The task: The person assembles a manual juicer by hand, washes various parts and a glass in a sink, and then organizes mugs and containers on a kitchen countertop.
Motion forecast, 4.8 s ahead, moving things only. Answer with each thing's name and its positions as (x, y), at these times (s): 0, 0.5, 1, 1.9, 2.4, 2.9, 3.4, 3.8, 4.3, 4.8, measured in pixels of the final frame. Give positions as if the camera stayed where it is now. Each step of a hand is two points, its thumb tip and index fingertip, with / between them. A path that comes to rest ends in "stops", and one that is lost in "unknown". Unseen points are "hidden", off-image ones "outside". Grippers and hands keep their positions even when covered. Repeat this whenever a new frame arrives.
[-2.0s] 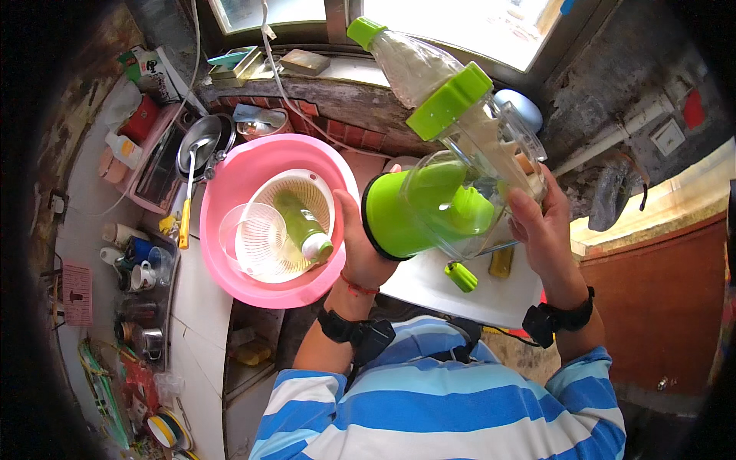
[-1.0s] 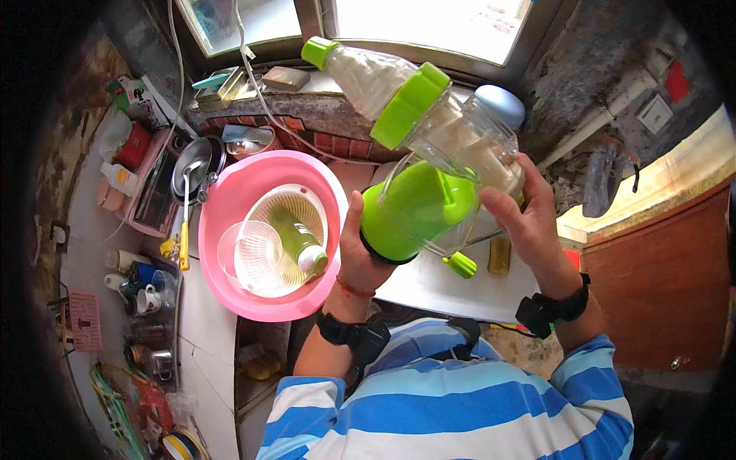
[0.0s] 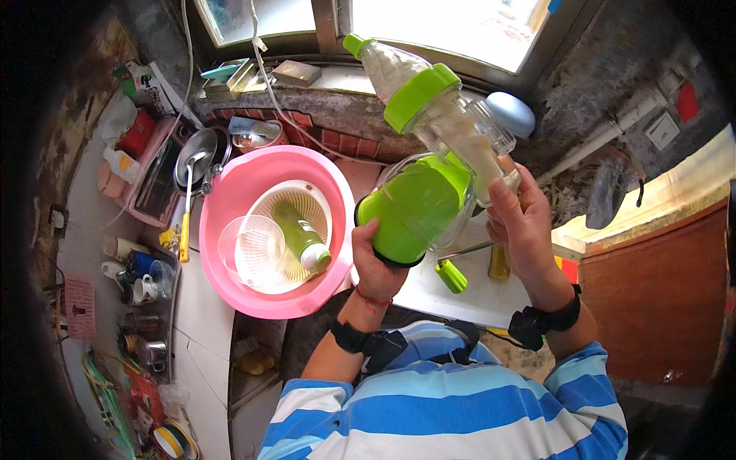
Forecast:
clear juicer body with green ring and crank: (439, 117) (437, 126) (437, 120) (470, 121) (475, 120) (477, 121) (486, 120) (463, 118) (410, 139) (389, 152)
green juicer base: (412, 212) (418, 213) (423, 212) (426, 214) (423, 217) (410, 224) (376, 221) (292, 213) (303, 212) (310, 231)
left hand: (373, 219)/(397, 191) (374, 212)/(409, 192) (370, 209)/(405, 187) (382, 213)/(410, 187) (376, 219)/(405, 196) (362, 225)/(395, 196) (328, 225)/(361, 195) (274, 229)/(283, 213) (301, 228)/(304, 213) (302, 253)/(306, 229)
right hand: (494, 183)/(486, 167) (541, 171)/(490, 167) (543, 163)/(486, 163) (546, 165)/(509, 163) (526, 177)/(512, 169) (528, 186)/(511, 163) (539, 181)/(519, 163) (518, 176)/(500, 155) (458, 203)/(465, 160) (434, 217)/(453, 157)

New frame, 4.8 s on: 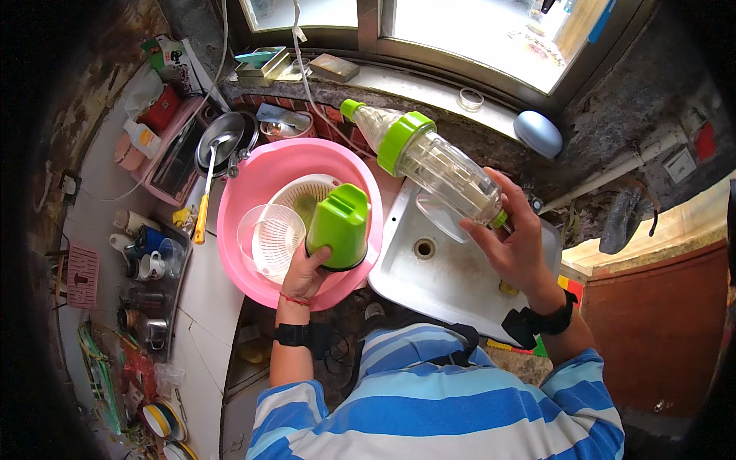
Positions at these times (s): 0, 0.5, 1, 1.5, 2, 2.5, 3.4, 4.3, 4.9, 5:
clear juicer body with green ring and crank: (428, 159) (420, 171) (411, 180) (402, 189) (387, 205) (395, 194) (424, 175) (426, 147) (399, 153) (394, 160)
green juicer base: (339, 227) (329, 230) (331, 239) (313, 199) (313, 199) (313, 199) (322, 191) (405, 203) (374, 212) (371, 215)
left hand: (326, 247)/(329, 224) (319, 246)/(319, 228) (321, 261)/(304, 239) (329, 258)/(313, 242) (385, 203)/(407, 192) (401, 205)/(414, 176) (334, 198)/(300, 173) (433, 222)/(380, 180) (419, 211)/(363, 197) (413, 215)/(359, 202)
right hand: (465, 226)/(488, 171) (456, 231)/(480, 176) (451, 241)/(472, 183) (443, 244)/(459, 187) (449, 253)/(426, 229) (433, 254)/(445, 213) (455, 228)/(457, 217) (465, 219)/(459, 202) (415, 214)/(431, 195) (408, 217)/(424, 199)

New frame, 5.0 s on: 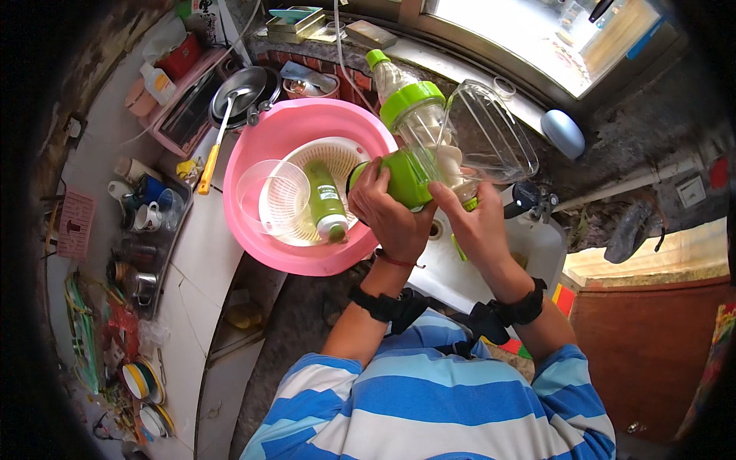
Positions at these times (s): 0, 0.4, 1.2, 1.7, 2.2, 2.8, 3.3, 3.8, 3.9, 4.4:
clear juicer body with green ring and crank: (428, 129) (415, 147) (438, 128) (451, 130) (453, 101) (431, 90) (421, 93) (413, 105) (417, 110) (397, 109)
green juicer base: (397, 181) (397, 200) (402, 199) (386, 185) (407, 188) (398, 196) (399, 199) (388, 190) (386, 191) (382, 188)
left hand: (436, 188)/(386, 166) (410, 222)/(378, 187) (350, 179)/(395, 162) (338, 180)/(365, 151) (362, 183)/(386, 147) (362, 211)/(372, 158) (356, 208)/(364, 147) (327, 183)/(362, 149) (323, 179)/(360, 147) (333, 170)/(375, 144)
right hand: (435, 188)/(451, 174) (428, 201)/(446, 181) (455, 204)/(468, 168) (474, 221)/(487, 173) (488, 197)/(486, 151) (477, 181)/(475, 147) (446, 194)/(475, 144) (439, 201)/(468, 145) (440, 206)/(468, 151) (427, 205)/(450, 139)

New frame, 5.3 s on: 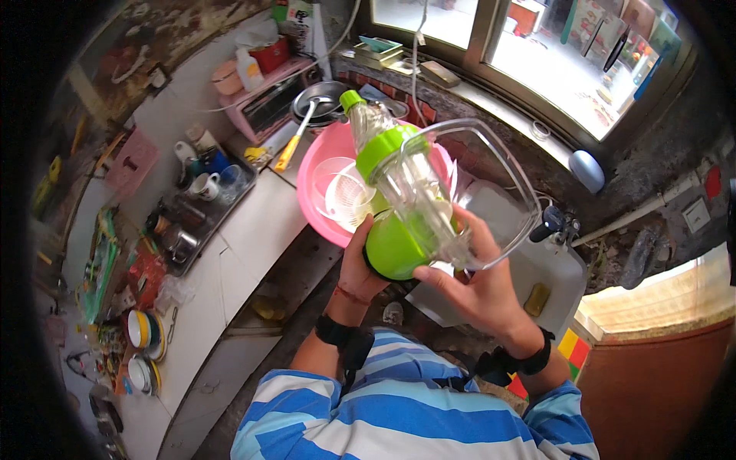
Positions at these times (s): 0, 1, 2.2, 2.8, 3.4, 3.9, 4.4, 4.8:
clear juicer body with green ring and crank: (408, 182) (224, 286) (195, 271) stops
green juicer base: (398, 244) (258, 305) (218, 288) (227, 280) stops
green water bottle: (379, 202) (379, 202) (379, 202) (379, 202) (379, 202) (379, 202) (387, 199) (474, 199)
clear plastic bowl: (339, 187) (339, 187) (339, 187) (339, 187) (339, 187) (339, 187) (342, 190) (372, 199)
left hand: (368, 218)/(402, 209) (240, 294)/(250, 287) (195, 280)/(207, 268) (201, 308)/(209, 305) (318, 238)/(322, 231) (338, 224)/(337, 224) (336, 222)/(338, 219) (432, 221)/(433, 214)
right hand: (420, 277)/(452, 211) (253, 310)/(247, 276) (230, 303)/(226, 269) (275, 283)/(286, 261) (429, 276)/(431, 261) (396, 238)/(405, 217) (390, 215)/(405, 212) (501, 229)/(491, 219)

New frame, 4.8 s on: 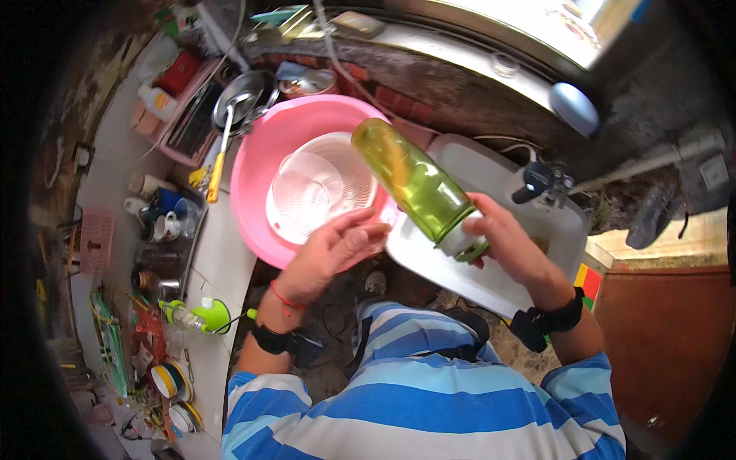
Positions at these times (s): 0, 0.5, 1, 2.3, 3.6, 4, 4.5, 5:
green water bottle: (419, 187) (505, 239) (509, 224) (524, 222) (519, 246) (520, 241) (517, 238) (517, 236)
left hand: (366, 235)/(376, 211) (513, 231)/(517, 238) (519, 220)/(520, 218) (473, 176)/(476, 180) (430, 179)/(435, 183) (313, 180)/(304, 180) (320, 223)/(324, 222) (303, 217)/(304, 216)
right hand: (463, 221)/(452, 201) (556, 212)/(581, 186) (560, 205)/(563, 172) (543, 228)/(546, 222) (533, 263)/(539, 223) (532, 261)/(544, 210) (529, 258)/(540, 207) (526, 249)/(535, 213)

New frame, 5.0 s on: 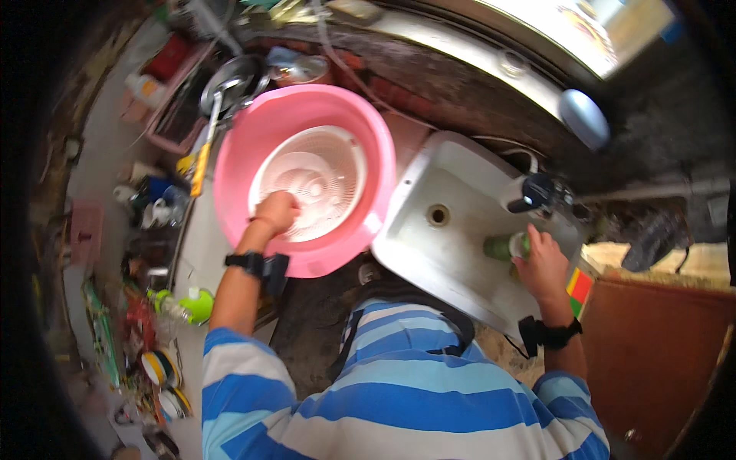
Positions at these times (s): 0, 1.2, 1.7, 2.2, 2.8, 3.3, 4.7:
green water bottle: (509, 246) (523, 269) stops
clear plastic bowl: (296, 186) (496, 224) stops
small clear glass: hidden hidden hidden (334, 189) (384, 162) (499, 236) (491, 263)
left hand: (291, 210)/(292, 208) (480, 244)/(480, 244) (484, 240)/(482, 227) (343, 186)/(338, 186) (385, 181)/(371, 185) (509, 220)/(503, 224) (312, 203)/(305, 210)
right hand: (518, 261)/(531, 225) (514, 285)/(534, 259) (516, 288)/(543, 247) (526, 294)/(559, 247) (541, 261)/(561, 235) (568, 292)/(581, 272) (497, 253)/(499, 239)

